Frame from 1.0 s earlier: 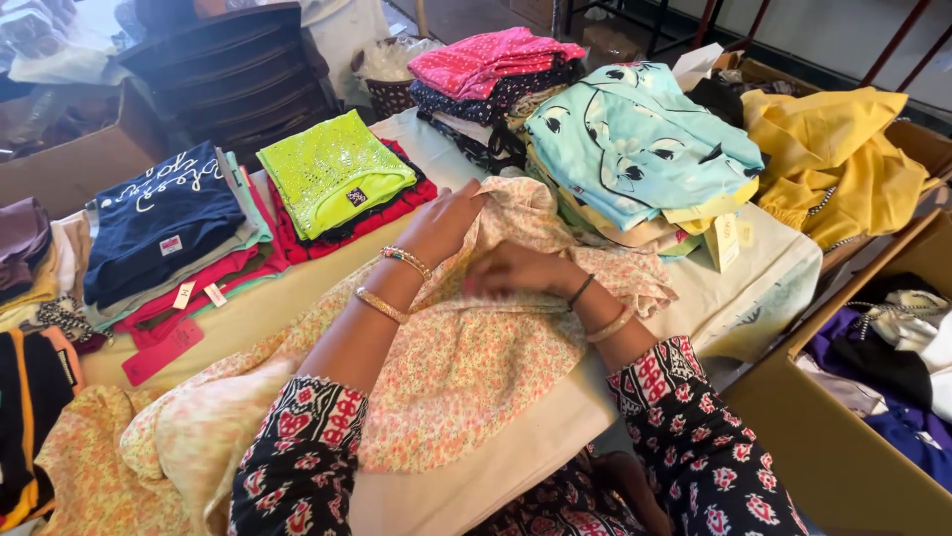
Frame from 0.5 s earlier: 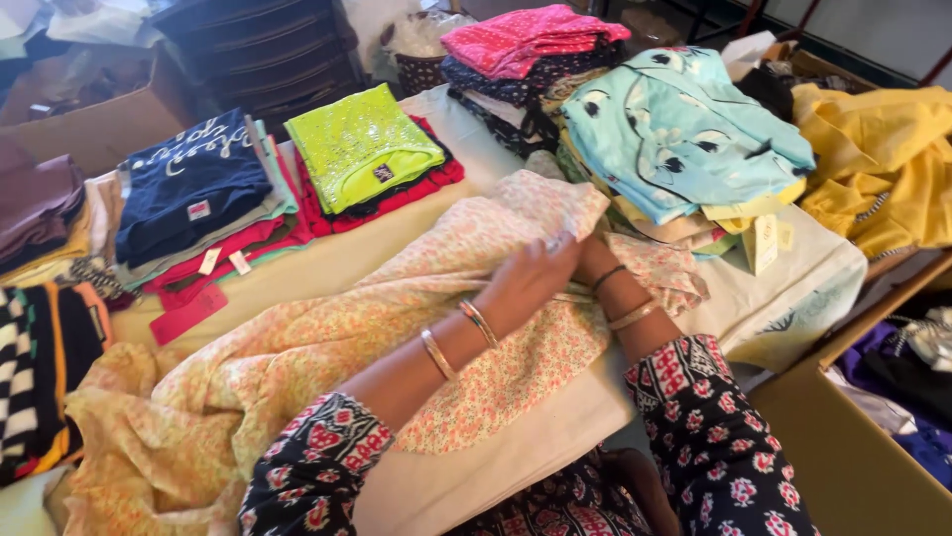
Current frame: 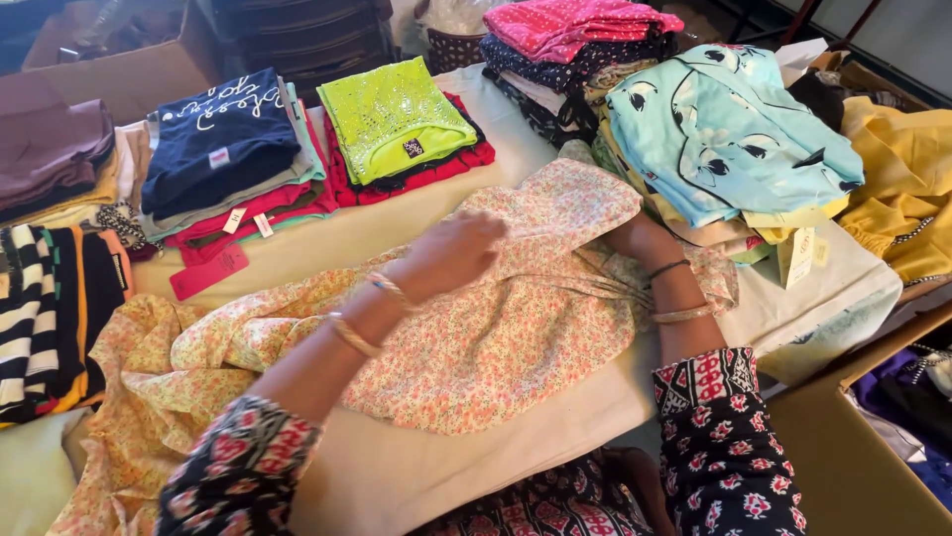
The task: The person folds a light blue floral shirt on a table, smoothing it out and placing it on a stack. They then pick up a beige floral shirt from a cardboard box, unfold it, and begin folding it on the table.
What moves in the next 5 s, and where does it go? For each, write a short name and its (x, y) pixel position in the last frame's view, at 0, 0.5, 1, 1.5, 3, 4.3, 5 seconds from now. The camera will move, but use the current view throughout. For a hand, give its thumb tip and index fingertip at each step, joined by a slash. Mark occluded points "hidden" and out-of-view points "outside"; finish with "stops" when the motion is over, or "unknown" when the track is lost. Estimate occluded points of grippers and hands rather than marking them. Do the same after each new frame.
beige floral garment: (424, 328) (424, 328) (439, 333) (419, 332) (408, 316) (352, 355) (409, 348)
left hand: (495, 261)/(502, 237) (439, 282)/(435, 255) (444, 303)/(466, 281) (441, 312)/(471, 288) (402, 435)/(421, 334) (162, 485)/(175, 437) (539, 227)/(527, 183)
right hand: (588, 224)/(584, 197) (586, 278)/(581, 247) (589, 210)/(606, 208) (568, 235)/(559, 224) (620, 333)/(601, 265) (612, 299)/(604, 270) (629, 286)/(628, 270)

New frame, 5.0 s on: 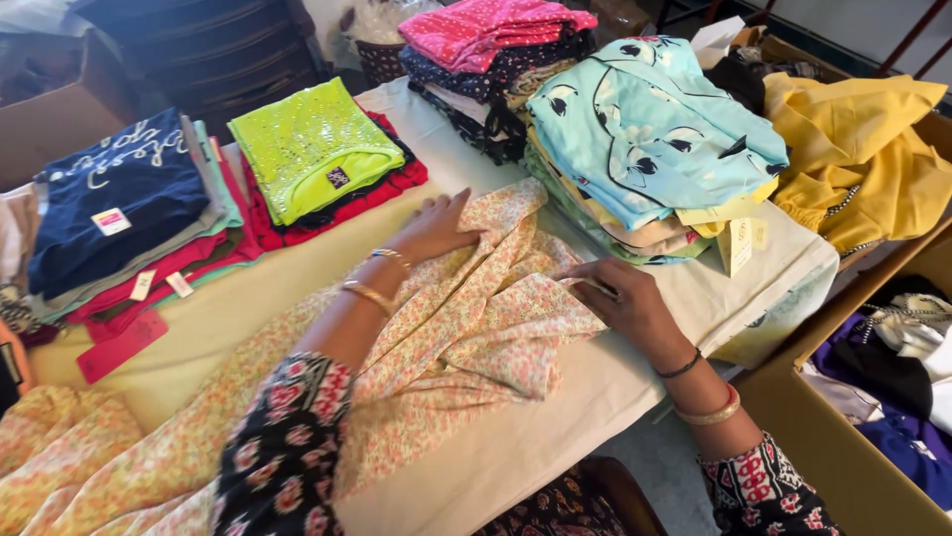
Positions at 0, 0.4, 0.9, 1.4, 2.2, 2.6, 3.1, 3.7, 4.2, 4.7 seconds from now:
beige floral garment: (364, 384) (372, 375) (353, 402) (348, 400) (341, 372) (332, 375) (342, 406) (326, 427) (329, 448) (329, 427)
left hand: (485, 237)/(468, 193) (499, 202)/(499, 175) (508, 303)/(500, 282) (528, 300)/(527, 274) (573, 375)/(567, 330) (549, 338)/(545, 326) (532, 349)/(532, 351) (433, 373)/(421, 356) (397, 412)/(381, 404) (375, 378)/(387, 354)
right hand: (577, 290)/(574, 274) (587, 286)/(586, 266) (602, 294)/(593, 265) (598, 292)/(626, 282) (638, 301)/(648, 304) (551, 359)/(563, 306) (666, 282)/(653, 280) (654, 282)/(639, 257) (610, 298)/(618, 288) (584, 275)/(575, 265)

